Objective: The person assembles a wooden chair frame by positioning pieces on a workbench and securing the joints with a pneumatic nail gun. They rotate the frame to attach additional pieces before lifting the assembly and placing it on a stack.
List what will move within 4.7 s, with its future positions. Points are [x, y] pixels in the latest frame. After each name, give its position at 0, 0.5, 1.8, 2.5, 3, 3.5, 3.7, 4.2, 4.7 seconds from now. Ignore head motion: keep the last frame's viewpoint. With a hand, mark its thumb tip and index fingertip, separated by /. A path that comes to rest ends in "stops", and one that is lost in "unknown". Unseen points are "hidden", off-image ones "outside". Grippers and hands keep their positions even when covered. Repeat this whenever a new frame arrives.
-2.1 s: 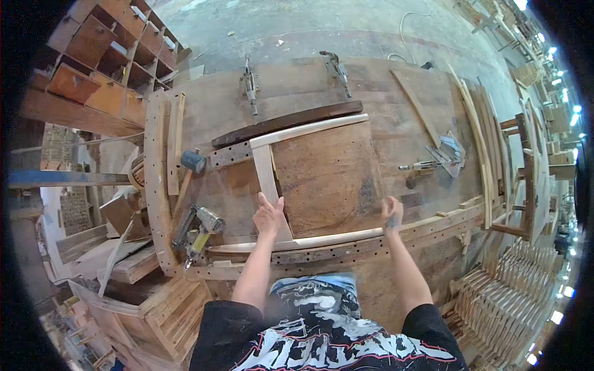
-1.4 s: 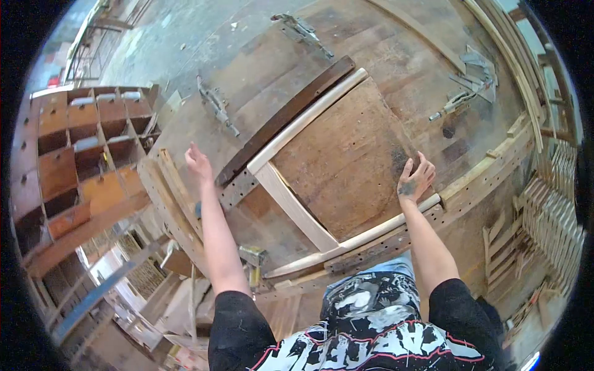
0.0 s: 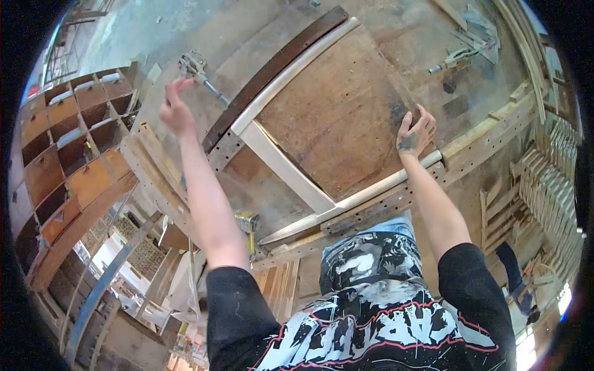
yellow pneumatic nail gun: [247, 228] [239, 226] [261, 197] [230, 152] [342, 158] [337, 161] [341, 157] [336, 158] [348, 156]
thin wooden slat: hidden hidden hidden hidden hidden hidden [521, 20] hidden [433, 37]
brown plywood template board: [332, 116] [333, 121] [338, 123] [339, 117] [352, 116] stops
left hand: [172, 87]/[187, 87] [256, 237]/[234, 228] [284, 206]/[265, 202] [245, 149]/[244, 157] [375, 155]/[360, 153] [365, 153]/[352, 153] [370, 147]/[358, 150] [369, 146]/[349, 150] [384, 150]/[367, 158]
right hand: [409, 113]/[421, 106] [408, 113]/[421, 106] [409, 114]/[422, 107] [408, 114]/[422, 106] [438, 111]/[443, 100] [535, 55]/[537, 53] [533, 51]/[538, 52] [539, 56]/[540, 55] [452, 93]/[449, 92]

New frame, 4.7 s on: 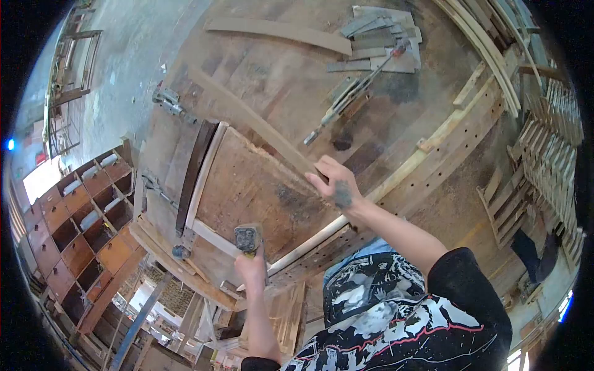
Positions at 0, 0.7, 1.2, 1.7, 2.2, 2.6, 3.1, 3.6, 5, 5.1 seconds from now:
yellow pneumatic nail gun: [249, 244] [244, 240] [367, 198] [377, 182] [257, 97] [246, 97] [237, 262] [212, 287] stops
thin wooden slat: [265, 130] [288, 169] [274, 152] [273, 142] [292, 166] [294, 166] [277, 163] [225, 188] [215, 195] [225, 190]
left hand: [261, 244]/[253, 249] [251, 241]/[249, 244] [381, 193]/[359, 202] [390, 180]/[362, 184] [276, 92]/[247, 95] [261, 95]/[233, 102] [241, 271]/[239, 273] [219, 292]/[220, 293] stops
right hand: [312, 175]/[316, 170] [310, 190]/[312, 180] [305, 207]/[303, 192] [303, 204]/[305, 184] [289, 188]/[286, 160] [292, 185]/[286, 159] [280, 198]/[286, 160] [216, 210]/[205, 192] [196, 202]/[188, 188] [203, 200]/[193, 182]

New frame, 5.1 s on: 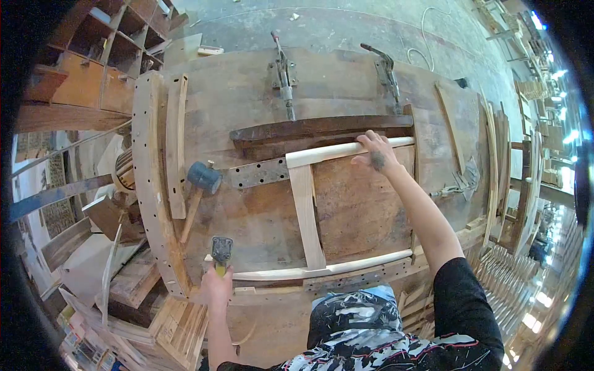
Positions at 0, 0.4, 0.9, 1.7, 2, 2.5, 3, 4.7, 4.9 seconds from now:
yellow pneumatic nail gun: [222, 255] [219, 256] [210, 255] [328, 220] [367, 167] [365, 162] [367, 246] hidden [253, 250]
light wooden chair side frame: [307, 216] [310, 228] [439, 287] [349, 202] [346, 199] [347, 205] [348, 198] hidden [399, 233]
thin wooden slat: [414, 181] [442, 181] hidden [460, 215] [456, 210] [454, 216] [456, 211] hidden [495, 228]
left hand: [230, 269]/[218, 267] [229, 271]/[216, 269] [219, 261]/[212, 264] [324, 235]/[319, 222] [365, 179]/[362, 168] [366, 176]/[364, 167] [368, 253]/[361, 251] unknown
right hand: [352, 161]/[359, 140] [367, 174]/[369, 157] [521, 277]/[528, 279] [393, 264]/[400, 254] [386, 263]/[393, 252] stops

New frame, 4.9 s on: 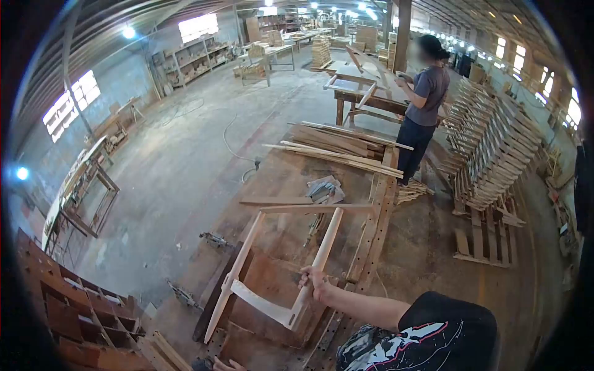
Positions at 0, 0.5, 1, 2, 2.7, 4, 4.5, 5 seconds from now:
light wooden chair side frame: [260, 304] [318, 286] [413, 230] [408, 223] [391, 217] [384, 236] stops
thin wooden slat: [316, 209] [389, 161] [481, 186] [417, 203] [407, 197] hidden hidden hidden
left hand: [232, 361]/[214, 359] [281, 320]/[258, 322] [420, 185]/[414, 182] [412, 228]/[402, 226] [398, 216]/[394, 213] [392, 325]/[385, 328] [366, 346]/[362, 349] outside
right hand: [303, 268]/[306, 273] [412, 234]/[415, 241] [466, 237]/[467, 242] [452, 254]/[454, 253] [436, 330]/[434, 333] [454, 299]/[452, 303] [440, 303]/[438, 302] [414, 293]/[416, 293]

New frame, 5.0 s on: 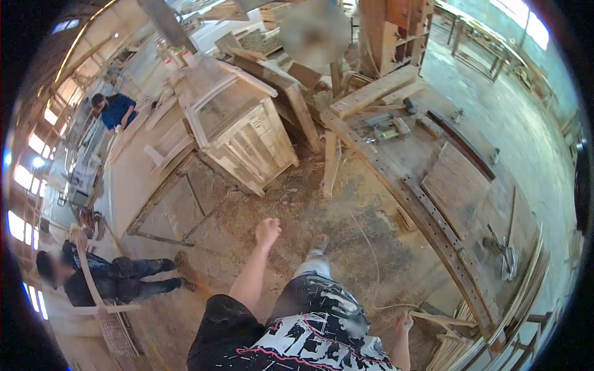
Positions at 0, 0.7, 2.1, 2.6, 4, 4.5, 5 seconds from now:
light wooden chair side frame: [213, 94] [213, 94] [248, 51] [442, 82] [437, 149] [432, 153] [432, 155]
left hand: [278, 219]/[279, 226] [190, 152]/[194, 157] [201, 116]/[193, 115] [350, 110]/[342, 100] [438, 158]/[435, 142] [441, 156]/[433, 143] [441, 154]/[433, 146]
right hand: [403, 311]/[399, 313] [301, 128]/[301, 129] [273, 76]/[283, 83] [476, 207]/[471, 208] [456, 201]/[460, 199] [475, 211]/[476, 221] [479, 221]/[478, 229]

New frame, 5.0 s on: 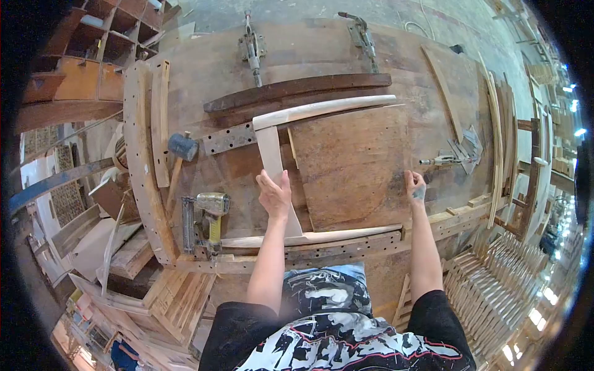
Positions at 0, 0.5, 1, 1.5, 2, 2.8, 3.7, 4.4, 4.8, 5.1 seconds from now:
yellow pneumatic nail gun: [206, 218] [206, 218] [206, 218] [206, 218] [206, 218] [206, 218] [264, 260] [265, 242] [248, 153] [256, 146]
light wooden chair side frame: [274, 167] [272, 171] [272, 186] stops
brown plywood template board: [351, 169] [337, 168] [333, 160] [334, 160] [331, 160] [326, 166] [324, 172] [324, 171] stops
metal toggle clamp: [251, 50] [251, 50] [242, 53] [245, 51] [264, 52] [258, 56] stops
left hand: [286, 173]/[264, 171] [284, 171]/[263, 168] [246, 20]/[232, 26] outside [244, 15]/[250, 31] [211, 162]/[201, 155] [264, 264]/[263, 253] [275, 255]/[267, 242] [264, 150]/[255, 154] [270, 142]/[262, 148]
right hand: [405, 171]/[409, 173] [387, 167]/[403, 170] [389, 167]/[404, 168] [387, 168]/[404, 168] [388, 167]/[404, 168] [386, 169]/[404, 170] [387, 179]/[405, 174] stops

